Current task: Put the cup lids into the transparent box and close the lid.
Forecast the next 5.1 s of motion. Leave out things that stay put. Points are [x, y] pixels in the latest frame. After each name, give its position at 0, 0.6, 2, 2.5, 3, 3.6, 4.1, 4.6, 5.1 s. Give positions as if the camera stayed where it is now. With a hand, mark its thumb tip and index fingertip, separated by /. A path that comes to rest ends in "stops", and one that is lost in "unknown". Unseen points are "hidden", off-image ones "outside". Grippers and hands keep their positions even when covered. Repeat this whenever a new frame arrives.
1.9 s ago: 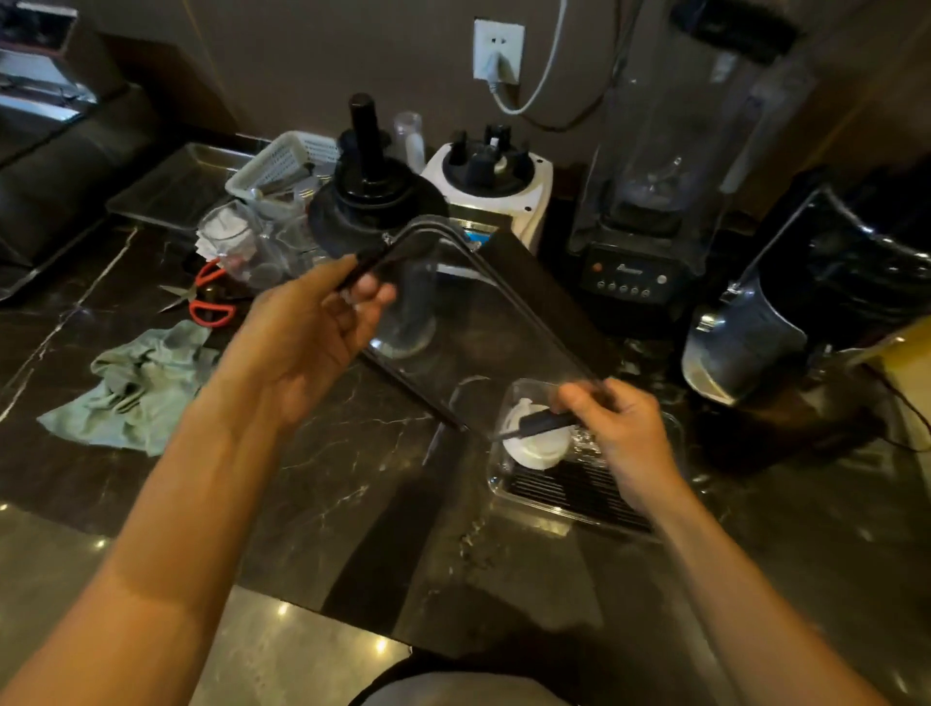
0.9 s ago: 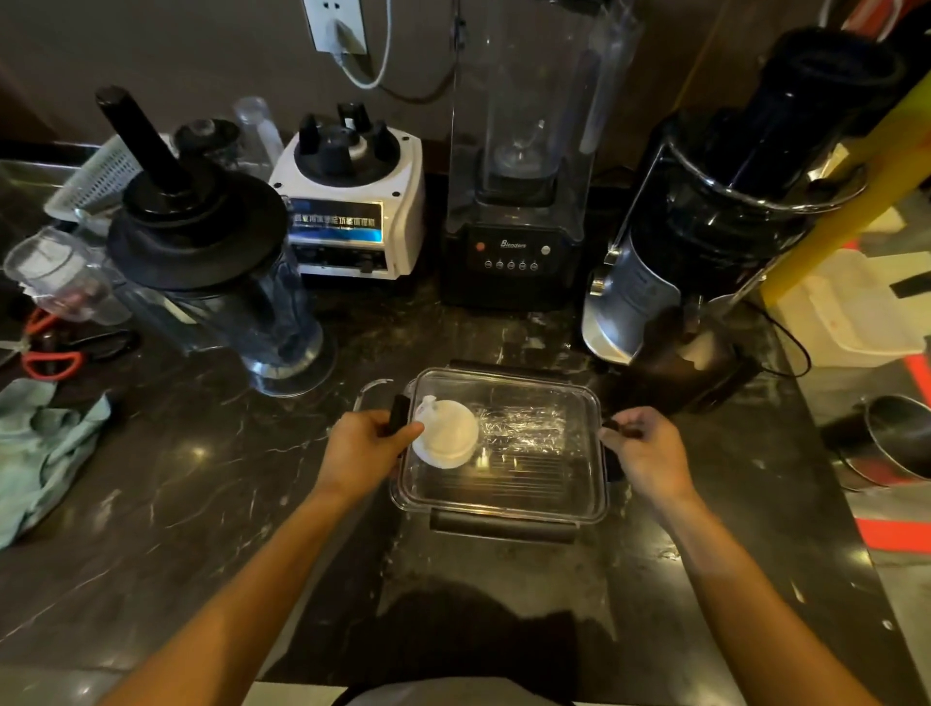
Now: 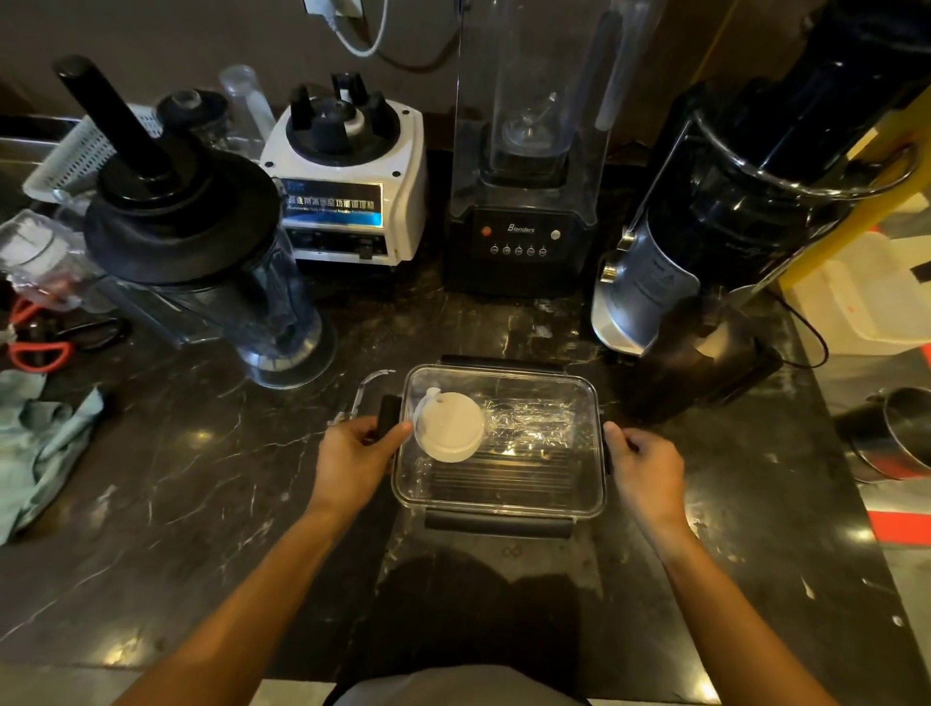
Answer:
left hand: [410, 426]/[407, 433] [388, 426]/[408, 443] [512, 383]/[505, 360] [425, 402]/[421, 415] [407, 421]/[400, 440] [407, 413]/[401, 422] [407, 421]/[406, 417] [499, 395]/[501, 361] [495, 382]/[499, 359]
right hand: [609, 424]/[603, 452] [605, 429]/[588, 448] [527, 528]/[558, 463] [599, 438]/[589, 448] [603, 442]/[610, 454] [603, 437]/[609, 443] [601, 433]/[592, 450] [501, 524]/[531, 445] [509, 522]/[533, 459]

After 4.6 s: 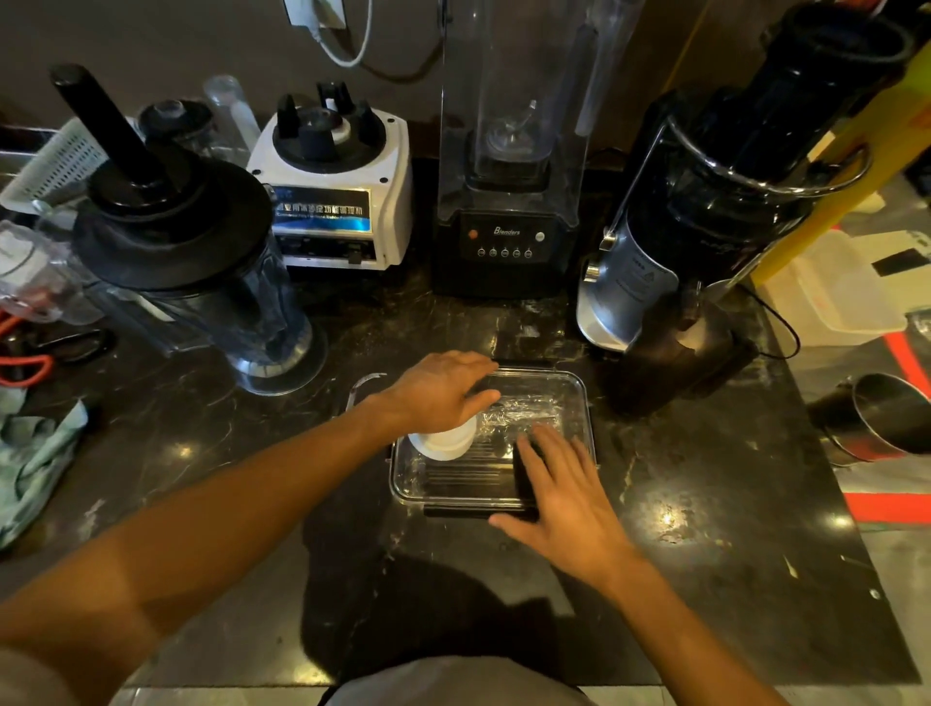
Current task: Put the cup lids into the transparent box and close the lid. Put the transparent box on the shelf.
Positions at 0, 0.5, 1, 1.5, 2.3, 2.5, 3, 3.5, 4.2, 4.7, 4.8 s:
clear box lid with black latches: [492, 437] [491, 436] [495, 433] [494, 432] [613, 172] outside hidden hidden hidden hidden hidden
transparent box holding cup lids and straws: [492, 444] [492, 444] [495, 442] [494, 442] [620, 235] [759, 78] hidden hidden hidden hidden hidden
left hand: [491, 393]/[492, 360] [487, 380]/[490, 358] [420, 462]/[404, 442] [416, 474]/[418, 457] [392, 207]/[404, 288] [397, 9]/[439, 179] unknown
right hand: [498, 518]/[525, 441] [506, 517]/[527, 454] [565, 466]/[564, 454] [575, 471]/[566, 460] [841, 221]/[751, 310] outside/[884, 230] unknown

